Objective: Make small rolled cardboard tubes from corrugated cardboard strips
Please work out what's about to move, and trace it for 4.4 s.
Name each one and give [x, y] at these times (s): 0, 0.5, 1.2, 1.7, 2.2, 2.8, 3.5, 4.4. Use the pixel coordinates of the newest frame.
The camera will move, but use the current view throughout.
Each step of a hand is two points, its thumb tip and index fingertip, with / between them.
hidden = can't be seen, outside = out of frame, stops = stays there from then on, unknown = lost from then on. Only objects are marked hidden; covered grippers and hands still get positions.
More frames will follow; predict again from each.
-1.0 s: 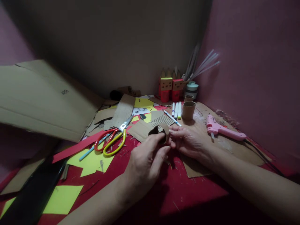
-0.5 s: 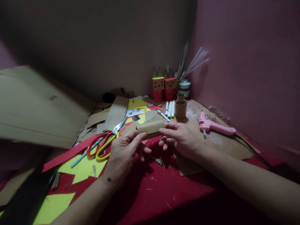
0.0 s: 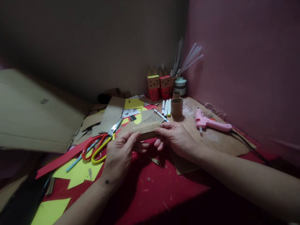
rolled brown cardboard tube: [147, 130] [146, 129] [146, 128] [150, 129] [150, 129] [149, 129] [150, 133] [153, 133]
left hand: [142, 132]/[146, 132] [146, 134]/[146, 131] [145, 134]/[148, 130] [152, 137]/[151, 133] [149, 137]/[149, 135] [148, 138]/[149, 135] [154, 140]/[155, 144] [148, 139]/[149, 130]
right hand: [153, 130]/[152, 133] [152, 132]/[149, 132] [151, 133]/[146, 129] [149, 135]/[147, 131] [149, 136]/[145, 133] [150, 133]/[147, 132] [151, 139]/[152, 136] [151, 143]/[143, 139]

